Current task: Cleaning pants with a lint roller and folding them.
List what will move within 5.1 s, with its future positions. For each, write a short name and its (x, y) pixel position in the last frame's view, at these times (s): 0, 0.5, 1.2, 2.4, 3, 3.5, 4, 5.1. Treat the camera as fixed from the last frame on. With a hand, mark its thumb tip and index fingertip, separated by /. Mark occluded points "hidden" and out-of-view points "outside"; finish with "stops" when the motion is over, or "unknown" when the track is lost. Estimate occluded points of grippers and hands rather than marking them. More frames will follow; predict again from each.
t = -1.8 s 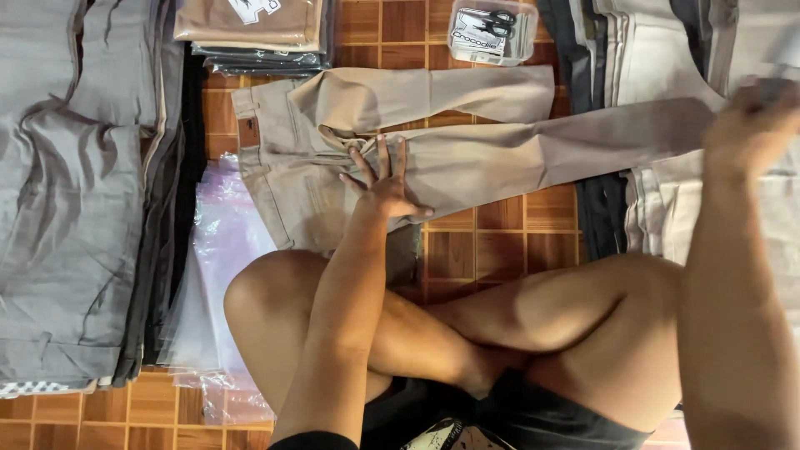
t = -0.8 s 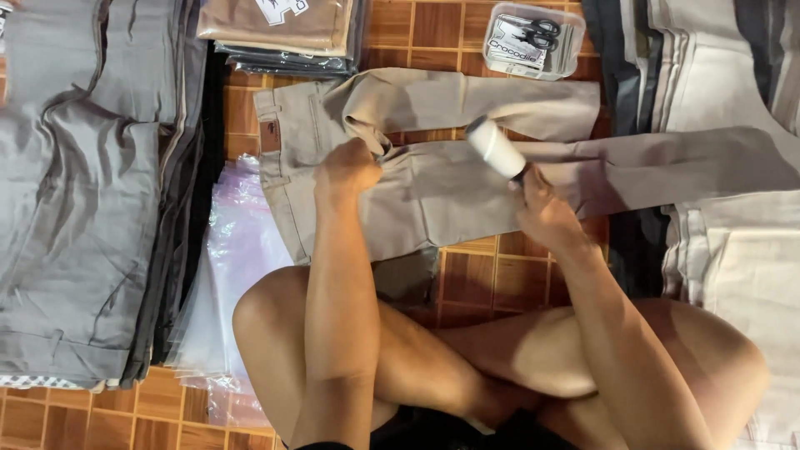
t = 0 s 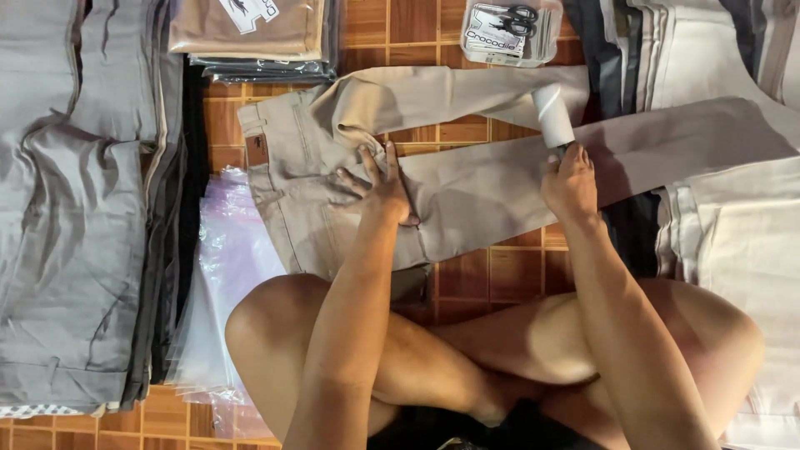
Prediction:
beige pants: (431, 177) (431, 179) (441, 182) (443, 178) (443, 167) stops
white lint roller: (555, 122) (560, 128) (596, 113) (458, 201) (459, 177) (556, 165) (507, 147) (493, 158)
left hand: (416, 219)/(386, 144) (423, 215)/(378, 145) (423, 266)/(393, 173) (425, 268)/(391, 175) (426, 266)/(392, 169) stops
right hand: (552, 160)/(563, 155) (556, 162)/(572, 154) (581, 147)/(585, 149) (478, 223)/(480, 241) (467, 211)/(467, 216) (534, 194)/(516, 209) (512, 189)/(501, 191) (513, 199)/(506, 196)

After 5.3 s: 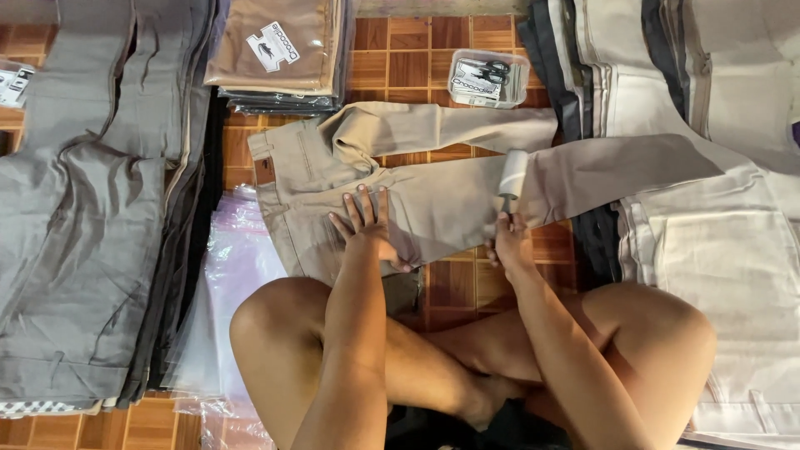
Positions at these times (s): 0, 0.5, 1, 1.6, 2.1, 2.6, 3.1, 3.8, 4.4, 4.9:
white lint roller: (512, 181) (511, 194) (447, 224) (454, 236) (444, 251) (445, 247) (427, 249) (432, 218) (418, 211) (460, 185)
right hand: (500, 216)/(496, 224) (506, 231)/(501, 233) (473, 252)/(468, 255) (475, 266)/(476, 265) (463, 284)/(466, 278) (466, 281)/(469, 276) (455, 278)/(460, 272) (465, 251)/(463, 250) (445, 237)/(448, 237) (459, 223)/(459, 229)

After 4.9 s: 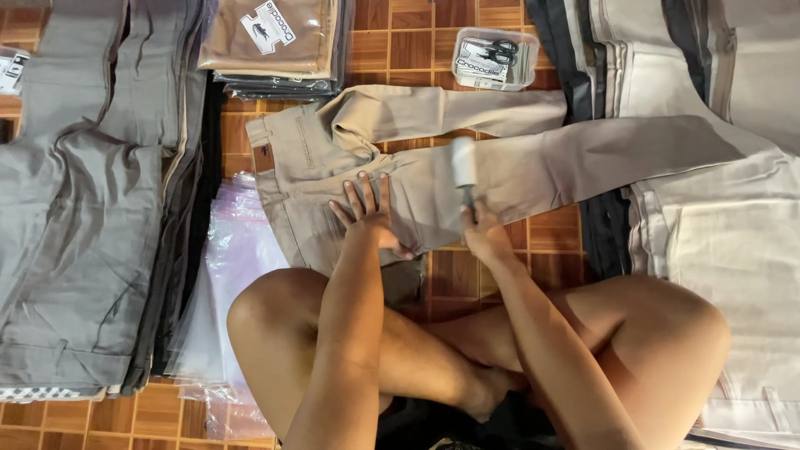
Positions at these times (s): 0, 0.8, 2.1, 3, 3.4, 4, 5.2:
beige pants: (425, 167) (425, 170) (424, 168) (428, 160) (422, 170) (476, 210) (509, 158)
white lint roller: (465, 170) (416, 190) (434, 210) (546, 209) (543, 174) (480, 156) (574, 92)
left hand: (413, 258)/(382, 174) (415, 259)/(381, 175) (415, 258)/(382, 173) (415, 239)/(384, 169) (485, 231)/(481, 180) (524, 304)/(527, 284) (419, 172)/(380, 160)
right hand: (463, 210)/(463, 216) (427, 226)/(440, 229) (453, 248)/(458, 247) (509, 239)/(510, 251) (499, 208)/(496, 221) (465, 175)/(490, 185) (542, 120)/(539, 130)

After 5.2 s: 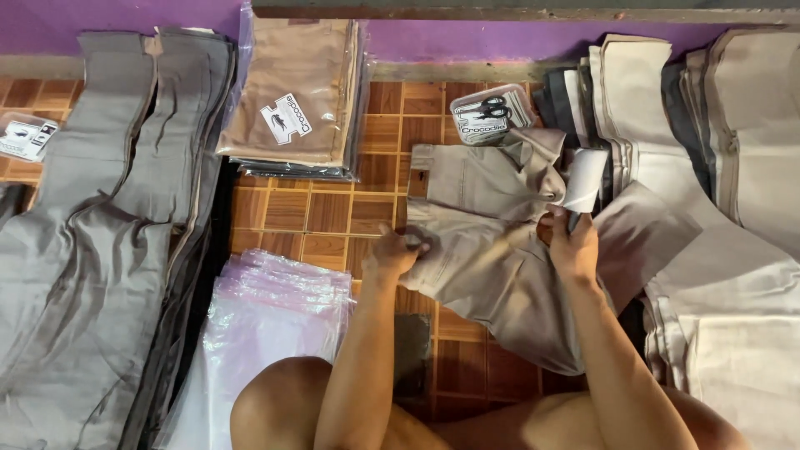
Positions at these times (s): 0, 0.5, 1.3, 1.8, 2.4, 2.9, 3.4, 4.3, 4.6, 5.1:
beige pants: (519, 244) (498, 242) (509, 245) (504, 254) (493, 263) (487, 268) (489, 260) (486, 256) stops
white lint roller: (582, 188) (482, 275) (499, 270) (481, 267) (448, 268) (432, 272) (432, 259) (447, 259) (437, 299) (466, 297)
left hand: (427, 251)/(388, 236) (396, 250)/(371, 248) (423, 250)/(411, 221) (423, 242)/(409, 244) (400, 224)/(389, 239) (369, 209)/(386, 256) (370, 211)/(398, 253) (401, 235)/(394, 239) (403, 236)/(392, 242) (396, 243)/(396, 256)
right hand: (552, 213)/(549, 220) (491, 309)/(499, 323) (502, 312)/(506, 318) (486, 290)/(501, 288) (466, 286)/(470, 295) (448, 294)/(455, 297) (446, 288)/(454, 287) (466, 285)/(470, 281) (471, 311)/(466, 307) (497, 310)/(497, 309)

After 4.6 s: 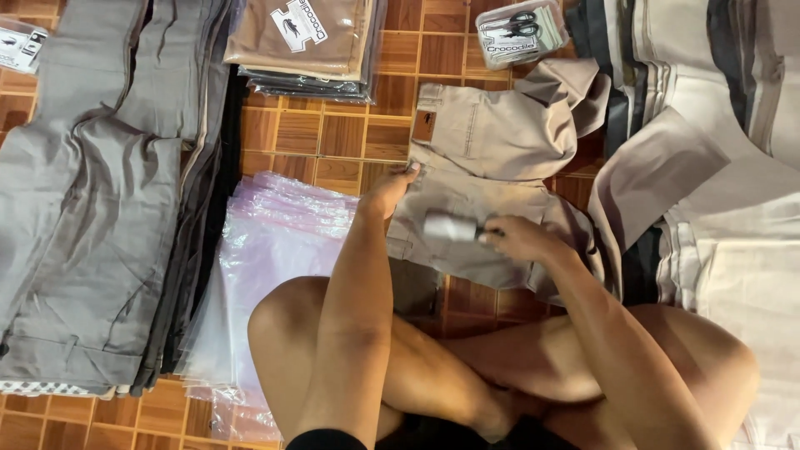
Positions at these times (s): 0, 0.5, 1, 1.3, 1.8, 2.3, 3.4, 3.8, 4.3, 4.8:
beige pants: (502, 190) (504, 190) (507, 189) (507, 186) (484, 212) (462, 222) (445, 255) (449, 243) (443, 245) (445, 234)
white lint roller: (456, 229) (485, 230) (504, 220) (512, 266) (508, 280) (536, 142) (526, 171) (551, 157) (553, 157) (552, 149)
left hand: (425, 164)/(412, 173) (417, 172)/(416, 187) (427, 165)/(420, 186) (425, 164)/(420, 181) (395, 203)/(373, 188) (466, 159)/(465, 153) (482, 212)/(460, 178) (397, 146)/(369, 153) (419, 185)/(414, 186) (468, 164)/(470, 158)
right hand: (490, 240)/(485, 238) (516, 243)/(515, 243) (534, 236)/(535, 240) (544, 263)/(548, 259) (536, 281)/(532, 273) (545, 172)/(538, 179) (533, 197)/(539, 197) (554, 187)/(560, 188) (559, 187)/(566, 182) (566, 184)/(566, 183)

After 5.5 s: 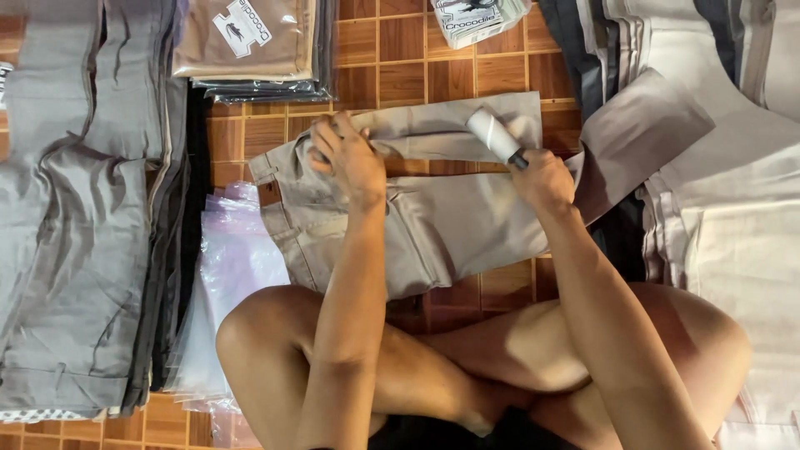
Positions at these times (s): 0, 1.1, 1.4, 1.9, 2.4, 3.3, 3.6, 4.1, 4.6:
beige pants: (412, 200) (422, 198) (424, 197) (429, 217) (429, 210) (432, 223) (434, 227) (434, 227) (427, 229)
white lint roller: (499, 139) (517, 132) (519, 129) (443, 161) (446, 179) (491, 128) (433, 184) (484, 143) (555, 121)
left hand: (372, 139)/(352, 118) (398, 165)/(403, 141) (408, 166)/(408, 150) (420, 174)/(411, 167) (395, 132)/(386, 132) (432, 188)/(397, 156) (423, 203)/(393, 166) (433, 213)/(425, 198) (443, 215)/(398, 159)
right hand: (516, 166)/(518, 167) (532, 167)/(534, 156) (532, 166)/(536, 156) (477, 178)/(490, 181) (480, 199)/(476, 188) (514, 163)/(516, 159) (464, 207)/(466, 205) (501, 178)/(501, 188) (549, 149)/(536, 168)

